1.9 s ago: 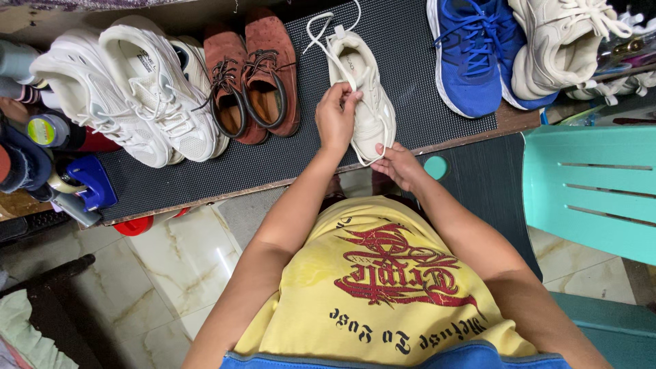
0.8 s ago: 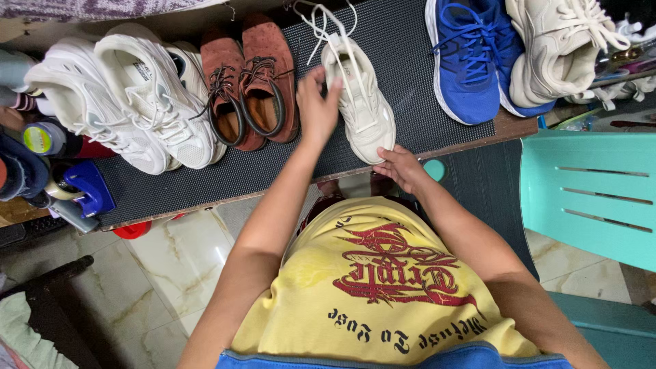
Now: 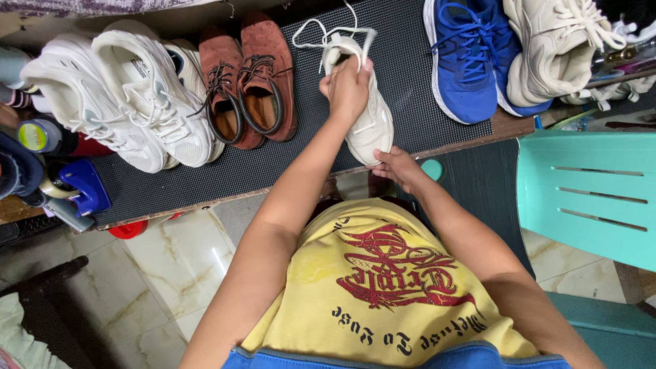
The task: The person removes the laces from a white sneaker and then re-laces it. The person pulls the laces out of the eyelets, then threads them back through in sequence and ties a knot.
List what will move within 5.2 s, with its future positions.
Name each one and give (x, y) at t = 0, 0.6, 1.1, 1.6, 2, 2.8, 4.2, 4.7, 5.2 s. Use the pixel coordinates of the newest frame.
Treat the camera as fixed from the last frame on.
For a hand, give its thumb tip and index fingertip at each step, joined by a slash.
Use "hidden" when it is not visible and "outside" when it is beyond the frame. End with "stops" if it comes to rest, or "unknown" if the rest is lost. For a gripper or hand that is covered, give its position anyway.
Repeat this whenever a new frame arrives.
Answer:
white shoelace: (359, 49) (373, 92) (397, 108) (415, 153) (394, 125) (386, 99) (371, 124) (381, 119) (386, 136)
left hand: (367, 68)/(369, 65) (382, 135)/(391, 125) (374, 152)/(381, 144) (391, 176)/(398, 172) (386, 164)/(393, 160) (343, 62)/(354, 60) (377, 142)/(376, 143) (351, 141)/(355, 142) (370, 169)/(383, 160)
right hand: (375, 151)/(373, 153) (391, 92)/(374, 101) (413, 90)/(411, 89) (433, 95)/(431, 81) (401, 118)/(390, 130) (411, 116)/(408, 121) (390, 122)/(386, 119) (469, 92)/(469, 81) (429, 95)/(426, 86)

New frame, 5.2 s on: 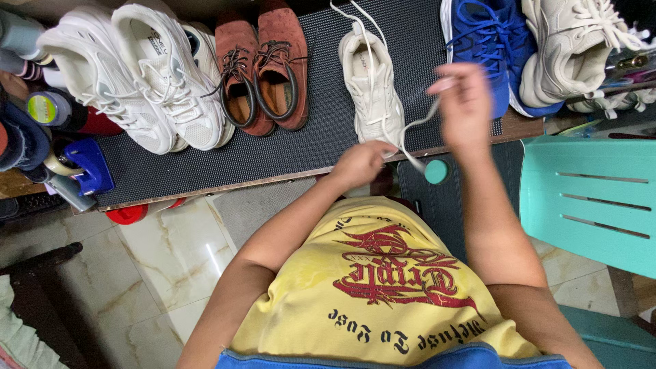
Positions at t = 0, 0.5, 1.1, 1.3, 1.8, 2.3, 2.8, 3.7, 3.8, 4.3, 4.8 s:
white shoelace: (398, 125) (367, 108) (363, 112) (361, 113) (362, 115) (367, 113) (370, 112) (371, 115) (372, 114) (362, 117) (369, 114)
left hand: (378, 159)/(392, 151) (363, 114)/(353, 113) (355, 115)/(354, 116) (356, 115)/(355, 114) (357, 119)/(355, 112) (329, 112)/(336, 111) (364, 124)/(354, 114) (361, 113)/(353, 109) (365, 116)/(357, 119) (320, 98)/(326, 107) (368, 118)/(364, 125)
right hand: (445, 82)/(442, 74) (374, 115)/(374, 110) (368, 114)/(369, 113) (367, 114)/(368, 114) (361, 115)/(361, 107) (392, 114)/(378, 107) (396, 109)/(388, 103) (393, 121)/(389, 110) stops

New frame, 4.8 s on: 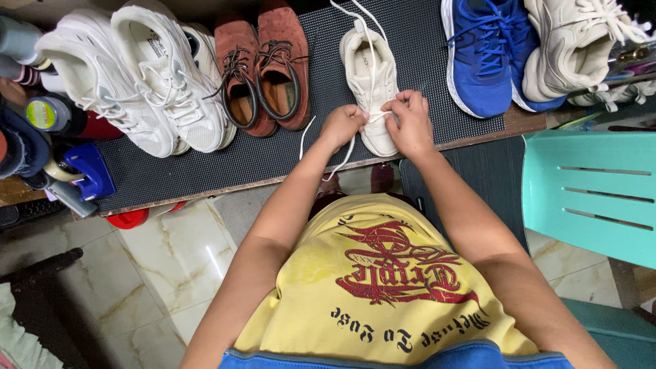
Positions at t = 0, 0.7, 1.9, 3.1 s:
left hand: (367, 117)/(363, 123) (354, 120)/(351, 116) (357, 117)/(355, 118) (353, 115)/(350, 112)
right hand: (387, 118)/(385, 110) (371, 116)/(371, 112) (375, 119)/(373, 114) (371, 120)/(378, 118)

